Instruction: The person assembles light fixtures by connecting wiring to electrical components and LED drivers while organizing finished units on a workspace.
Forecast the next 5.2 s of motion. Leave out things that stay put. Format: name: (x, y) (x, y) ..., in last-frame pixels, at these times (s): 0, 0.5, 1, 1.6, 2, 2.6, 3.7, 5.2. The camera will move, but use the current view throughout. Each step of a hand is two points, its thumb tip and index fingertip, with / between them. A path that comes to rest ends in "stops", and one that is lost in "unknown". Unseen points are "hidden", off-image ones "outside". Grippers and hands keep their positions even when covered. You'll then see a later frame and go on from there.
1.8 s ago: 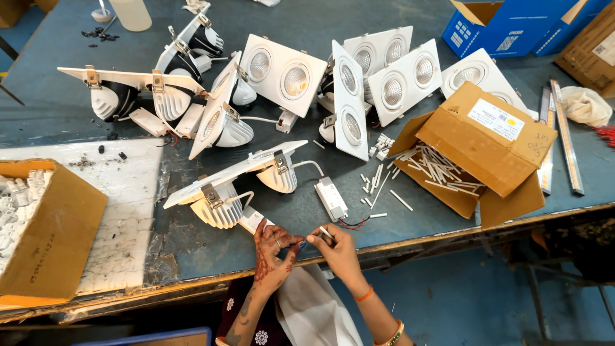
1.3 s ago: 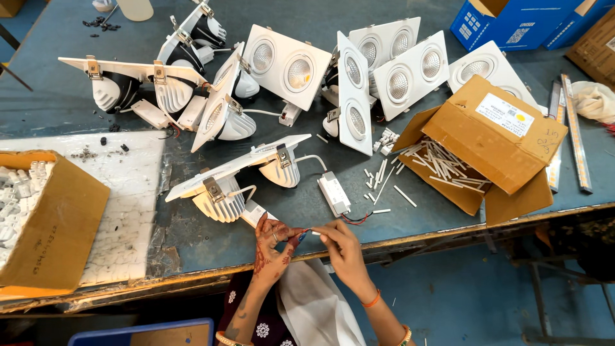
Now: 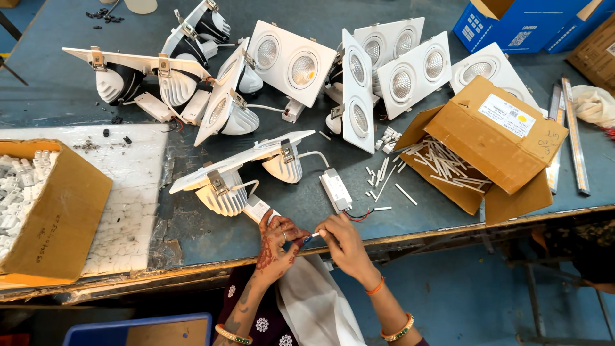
white LED driver box: (260, 210) (262, 210) (265, 210) (279, 205) (281, 208) (283, 207) (270, 213) (270, 213)
white LED driver box: (335, 190) (335, 190) (335, 190) (335, 190) (335, 190) (335, 190) (347, 185) (325, 188)
thin white wire sleeve: (317, 235) (325, 236) (314, 219) (296, 220) (285, 217) (286, 216) (320, 218) (320, 218)
thin white wire sleeve: (406, 194) (406, 194) (406, 194) (406, 194) (406, 194) (406, 194) (409, 189) (352, 222)
left hand: (303, 243)/(310, 235) (289, 244)/(298, 235) (302, 217)/(310, 209) (289, 217)/(294, 201) (290, 218)/(288, 196) (289, 217)/(289, 199) (367, 217)/(375, 208) (330, 232)/(341, 224)
right hand: (323, 229)/(320, 232) (322, 233)/(323, 229) (319, 213)/(320, 213) (309, 215)/(306, 212) (300, 214)/(300, 210) (300, 214)/(301, 209) (409, 205)/(411, 197) (356, 223)/(351, 220)

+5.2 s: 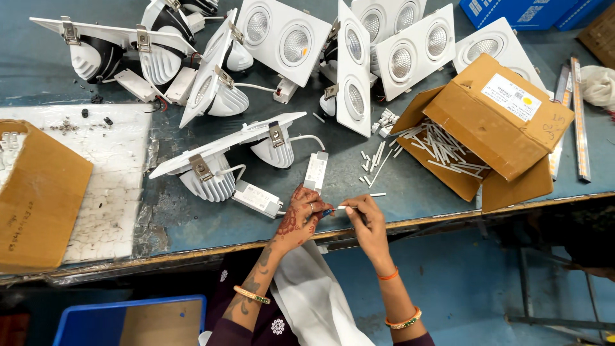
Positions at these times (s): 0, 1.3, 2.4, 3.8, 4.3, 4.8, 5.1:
white LED driver box: (315, 173) (316, 169) (305, 186) (303, 186) (309, 194) stops
thin white wire sleeve: (343, 208) (340, 208) (354, 210) (337, 202) (328, 207) stops
left hand: (321, 217)/(332, 209) (330, 210)/(336, 202) (325, 218)/(335, 196) (326, 209)/(332, 200) (308, 207)/(318, 185) stops
right hand: (348, 209)/(342, 205) (345, 212)/(343, 207) (358, 209)/(357, 207) (340, 207)/(339, 202) (329, 207)/(329, 203) stops

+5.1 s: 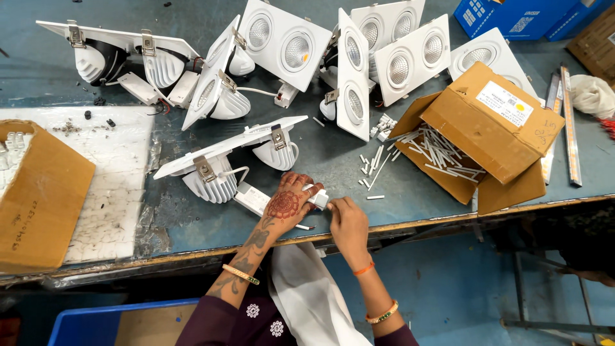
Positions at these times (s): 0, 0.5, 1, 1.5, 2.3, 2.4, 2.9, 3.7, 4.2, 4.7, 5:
white LED driver box: (314, 196) (314, 194) (317, 192) (308, 190) (307, 189) (308, 189) (307, 189) stops
thin white wire sleeve: (332, 207) (333, 206) (345, 207) hidden hidden hidden hidden hidden hidden hidden hidden
small white terminal connector: hidden hidden hidden hidden hidden hidden hidden (378, 191) (377, 203) (369, 204) (370, 202)
left hand: (312, 208)/(321, 187) (312, 206)/(321, 185) (318, 206)/(325, 182) (357, 217)/(367, 209) (357, 210)/(364, 207) (357, 208)/(365, 205) (356, 208)/(362, 203) (351, 204)/(354, 196) (353, 206)/(357, 199) (349, 206)/(354, 201) (347, 205)/(354, 199)
right hand: (332, 205)/(331, 205) (335, 206)/(336, 203) (360, 217)/(357, 204) (371, 214)/(374, 203) (372, 207)/(376, 199) (371, 207)/(376, 200) (388, 166)/(386, 161) (378, 190)/(378, 183) (376, 205)/(372, 198) (368, 207)/(365, 198) (370, 206)/(367, 196)

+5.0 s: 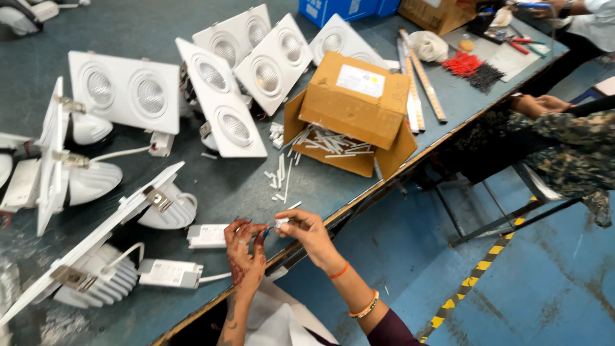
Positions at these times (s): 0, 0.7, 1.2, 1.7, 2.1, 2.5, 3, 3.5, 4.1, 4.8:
white LED driver box: (170, 274) (170, 274) (170, 274) (170, 274) (170, 274) (170, 274) (170, 274) (170, 274) (170, 274) (150, 275)
left hand: (261, 235)/(265, 227) (268, 235)/(269, 228) (269, 236)/(272, 229) (267, 235)/(268, 229) (268, 237)/(271, 230) (268, 238)/(271, 232) (268, 240)/(272, 234) (264, 233)/(266, 226) (220, 270)/(221, 255) (206, 260)/(204, 254)
right hand: (283, 226)/(277, 217) (288, 227)/(282, 218) (280, 233)/(277, 219) (281, 235)/(279, 226) (287, 229)/(280, 223) (289, 229)/(283, 224) (281, 233)/(278, 230) (277, 225)/(274, 220) (281, 158)/(275, 150) (225, 246)/(220, 245)

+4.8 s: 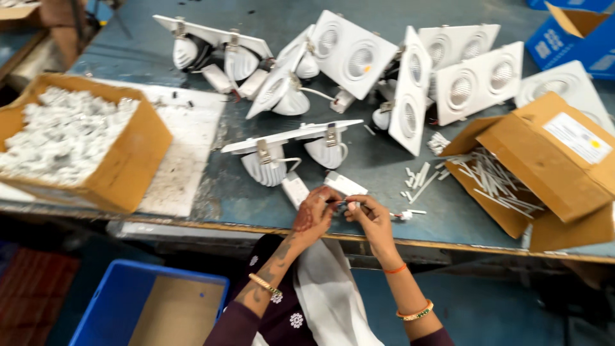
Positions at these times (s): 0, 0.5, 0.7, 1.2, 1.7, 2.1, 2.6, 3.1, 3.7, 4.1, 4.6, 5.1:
small white terminal connector: (354, 206) (347, 203) (344, 201) (342, 201) (342, 199) (341, 201) (354, 199) (357, 198) (349, 196) (349, 198) (345, 199) (344, 201)
right hand: (353, 205)/(348, 201) (348, 202)/(344, 200) (343, 203)/(342, 201) (340, 202)/(340, 197) (341, 199)/(341, 195) (341, 202)/(342, 194) (354, 202)/(353, 191) (359, 199)/(355, 192) (350, 199)/(349, 191) (349, 203)/(349, 192) (342, 205)/(344, 194) (340, 206)/(343, 194)

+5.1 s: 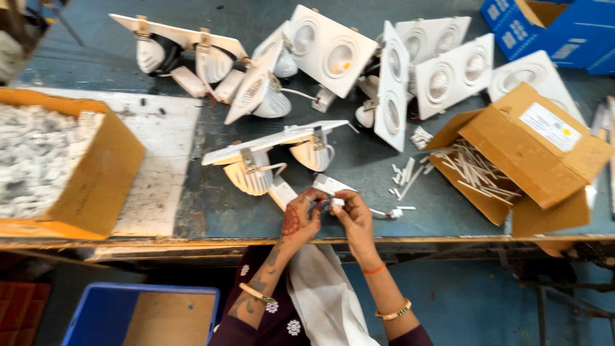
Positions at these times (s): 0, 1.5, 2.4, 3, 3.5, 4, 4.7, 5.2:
white twin downlight fixture: (276, 145) (276, 145) (276, 145) (276, 145) (276, 145) (276, 145) (277, 147) (290, 157)
white LED driver box: (283, 194) (284, 199) (285, 195) (285, 194) (284, 195) (283, 196) (290, 201) (308, 216)
thin white wire sleeve: hidden hidden hidden hidden hidden hidden (317, 220) (312, 254)
thin white wire sleeve: (379, 212) (379, 212) (379, 212) (379, 212) (379, 212) (379, 212) (369, 206) (366, 212)
small white terminal connector: (337, 203) (340, 203) (336, 201) (336, 205) (336, 208) (335, 208) (342, 218) (330, 274)
left hand: (320, 202)/(322, 199) (325, 208)/(325, 202) (319, 205)/(324, 197) (320, 210)/(325, 203) (319, 210)/(324, 203) (319, 209)/(324, 204) (228, 168)/(223, 154) (268, 193)/(263, 173)
right hand: (333, 208)/(335, 196) (335, 208)/(335, 197) (337, 205)/(334, 197) (341, 206)/(335, 199) (337, 208)/(333, 202) (333, 208)/(331, 204) (381, 200)/(379, 196) (382, 201)/(379, 197)

